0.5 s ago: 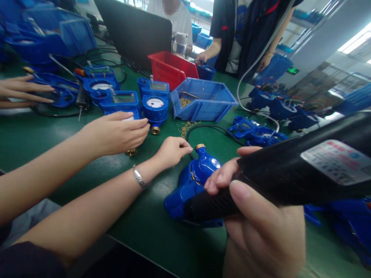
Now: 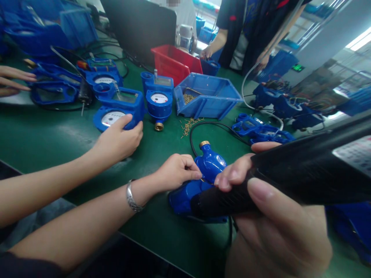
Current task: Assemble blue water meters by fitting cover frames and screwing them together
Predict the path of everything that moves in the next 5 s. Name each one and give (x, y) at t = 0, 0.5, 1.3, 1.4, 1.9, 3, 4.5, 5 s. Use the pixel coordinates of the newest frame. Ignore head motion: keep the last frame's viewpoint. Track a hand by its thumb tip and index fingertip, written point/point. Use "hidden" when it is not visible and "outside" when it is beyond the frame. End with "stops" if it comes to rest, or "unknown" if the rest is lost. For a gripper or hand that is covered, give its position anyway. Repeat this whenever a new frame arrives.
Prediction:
black electric screwdriver: (290, 178) (315, 196) (293, 147) (288, 142) (273, 148) hidden outside outside
blue water meter with cover frame: (200, 184) (200, 184) (207, 188) (208, 187) (209, 186) (221, 204) (242, 250) (256, 238)
left hand: (203, 175)/(200, 179) (201, 181)/(199, 175) (205, 189)/(197, 173) (205, 189)/(197, 173) (203, 191)/(196, 176) (207, 206)/(196, 190) (253, 207)/(245, 182) unknown

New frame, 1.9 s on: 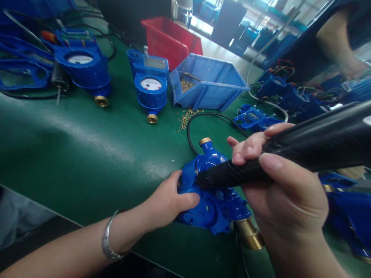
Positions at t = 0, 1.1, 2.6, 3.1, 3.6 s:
black electric screwdriver: (296, 151) hidden (301, 238) stops
blue water meter with cover frame: (209, 193) (222, 214) outside hidden (226, 231)
left hand: (201, 196)/(193, 175) (205, 214)/(193, 191) (268, 231)/(253, 192) unknown

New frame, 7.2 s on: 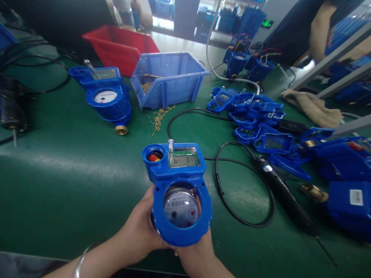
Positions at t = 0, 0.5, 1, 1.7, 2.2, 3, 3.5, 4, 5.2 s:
blue water meter with cover frame: (177, 193) (177, 194) (177, 192) (172, 191) (189, 192) (204, 193) (199, 194) (180, 188) (24, 113)
left hand: (190, 244)/(182, 193) (188, 237)/(180, 191) (186, 238)/(180, 192) (178, 236)/(173, 195) (166, 201)/(162, 184) (199, 237)/(174, 165) (200, 235)/(177, 163) (171, 199)/(167, 160) (20, 101)/(23, 102)

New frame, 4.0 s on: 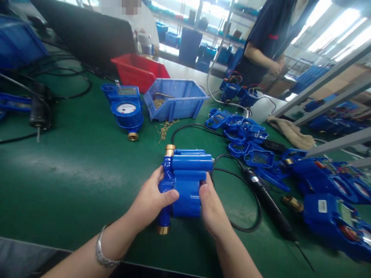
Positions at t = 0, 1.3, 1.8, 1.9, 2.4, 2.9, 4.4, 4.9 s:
blue water meter with cover frame: (184, 185) (66, 116) (73, 119) (78, 119) (77, 118) (74, 120) (75, 123) (75, 124)
left hand: (181, 189)/(172, 164) (67, 107)/(67, 108) (77, 110)/(68, 107) (80, 107)/(69, 102) (81, 105)/(73, 98) (78, 115)/(72, 98) (71, 116)/(50, 100) unknown

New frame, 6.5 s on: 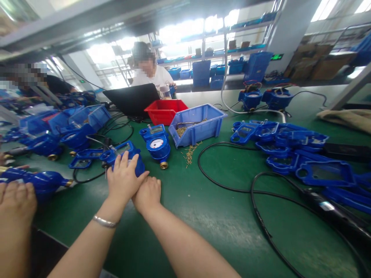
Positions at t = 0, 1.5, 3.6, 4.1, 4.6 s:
blue water meter with cover frame: (125, 161) hidden (129, 154) stops
blue water meter with exposed circuit board: hidden outside (105, 207) (101, 198) (100, 193)
blue water meter with exposed circuit board: hidden outside hidden hidden (174, 214)
left hand: (145, 170)/(136, 155) (270, 244)/(269, 212) (106, 205)/(105, 198) (94, 195)/(97, 189) (105, 200)/(92, 198)
right hand: (137, 185)/(143, 175) outside unknown

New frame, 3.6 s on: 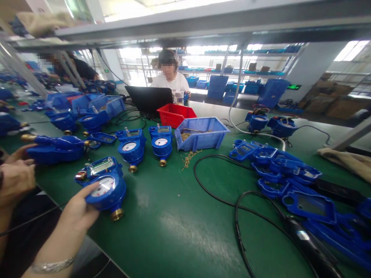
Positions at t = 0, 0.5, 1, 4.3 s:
blue water meter with exposed circuit board: (104, 185) (103, 177) (102, 173) hidden
blue water meter with exposed circuit board: hidden hidden (162, 206) (145, 184)
left hand: (106, 184)/(107, 178) (97, 173)/(101, 169) (105, 180)/(94, 176) unknown

